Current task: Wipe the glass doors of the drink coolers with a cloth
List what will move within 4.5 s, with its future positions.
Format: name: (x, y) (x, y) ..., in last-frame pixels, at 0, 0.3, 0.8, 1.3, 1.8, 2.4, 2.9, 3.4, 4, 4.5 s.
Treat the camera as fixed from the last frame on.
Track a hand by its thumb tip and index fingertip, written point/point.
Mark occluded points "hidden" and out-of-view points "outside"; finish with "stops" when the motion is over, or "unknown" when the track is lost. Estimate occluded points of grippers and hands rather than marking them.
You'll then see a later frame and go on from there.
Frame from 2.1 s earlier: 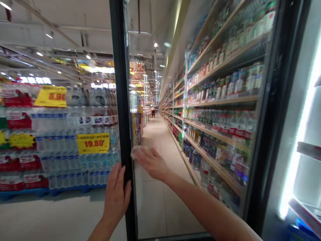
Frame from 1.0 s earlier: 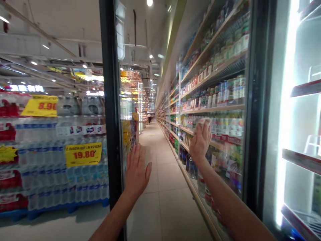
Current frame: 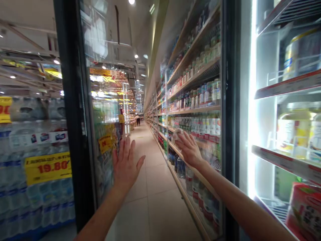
small whitish cloth: (178, 135) (196, 121) (178, 114) (178, 107) (179, 93) (159, 79) (104, 99) (132, 122) (194, 115) (207, 131)
left hand: (143, 155)/(134, 141) (143, 155)/(134, 141) (142, 156)/(134, 141) (140, 128)/(130, 112) (138, 129)/(127, 112) (124, 125)/(113, 110) (91, 121)/(80, 100) (113, 125)/(106, 106) (149, 142)/(147, 127) (159, 151)/(157, 136)
right hand: (185, 144)/(177, 137) (192, 135)/(190, 123) (183, 126)/(177, 116) (183, 119)/(176, 110) (177, 107)/(171, 97) (156, 95)/(151, 84) (114, 115)/(101, 107) (144, 132)/(131, 127) (189, 130)/(185, 118) (200, 142)/(200, 130)

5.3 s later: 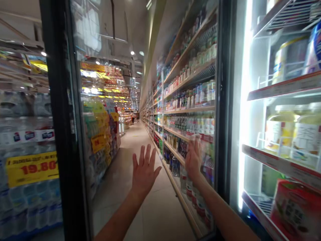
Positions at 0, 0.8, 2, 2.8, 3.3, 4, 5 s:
small whitish cloth: (195, 141) (175, 153) (153, 180) (149, 180) (139, 151) (108, 156) (168, 136)
black-framed glass cooler door: (151, 120) (155, 119) (154, 126) (158, 129) (159, 124) (161, 122) (153, 120)
left hand: (158, 163)/(155, 148) (156, 173)/(154, 159) (132, 196)/(126, 182) (132, 199)/(127, 183) (119, 193)/(113, 178) (101, 188)/(93, 172) (140, 147)/(136, 132)
right hand: (190, 153)/(190, 141) (177, 164)/(173, 154) (163, 186)/(153, 178) (159, 183)/(145, 179) (144, 168)/(133, 159) (114, 165)/(101, 161) (176, 141)/(168, 133)

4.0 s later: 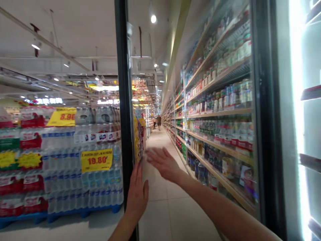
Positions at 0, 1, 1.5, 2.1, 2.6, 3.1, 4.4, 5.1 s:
small whitish cloth: (149, 153) (199, 139) (200, 127) (171, 118) (182, 132) (193, 173) (182, 153) (177, 125)
black-framed glass cooler door: (192, 126) (185, 124) stops
left hand: (145, 179)/(142, 165) (174, 148)/(171, 135) (193, 146)/(195, 132) (176, 130)/(181, 120) (183, 148)/(189, 137) (185, 169)/(198, 165) (179, 163)/(188, 153) (179, 144)/(185, 133)
right hand: (154, 161)/(145, 157) (207, 145)/(199, 137) (200, 140)/(202, 127) (208, 150)/(212, 138) (208, 154)/(207, 143) stops

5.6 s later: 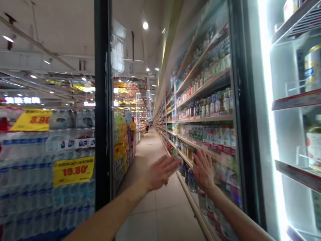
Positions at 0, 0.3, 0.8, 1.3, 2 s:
small whitish cloth: (177, 162) (185, 159) (183, 151) (165, 166) (217, 173)
black-framed glass cooler door: (173, 129) (170, 128) (179, 131) (181, 135) (169, 131)
left hand: (167, 165)/(179, 155) (174, 165)/(186, 155) (166, 180)/(157, 155) (142, 188)/(141, 167) (142, 182)/(140, 169)
right hand: (195, 165)/(193, 154) (217, 170)/(219, 157) (144, 176)/(147, 159) (162, 180)/(159, 173) (207, 181)/(210, 169)

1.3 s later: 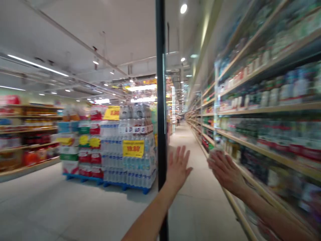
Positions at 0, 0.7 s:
small whitish cloth: (216, 155) (297, 176)
black-framed glass cooler door: (238, 124) (221, 120)
right hand: (212, 167)/(209, 160) (275, 182)/(284, 170)

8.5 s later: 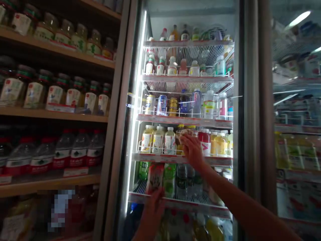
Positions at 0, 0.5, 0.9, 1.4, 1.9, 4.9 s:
small whitish cloth: (185, 136) (136, 143) (149, 132) (131, 133) (167, 152) (180, 164)
right hand: (185, 147)/(180, 139) (200, 153)/(198, 143) (199, 160)/(193, 153) (201, 163)/(195, 155) (194, 157)/(190, 147) (180, 179)/(177, 177)

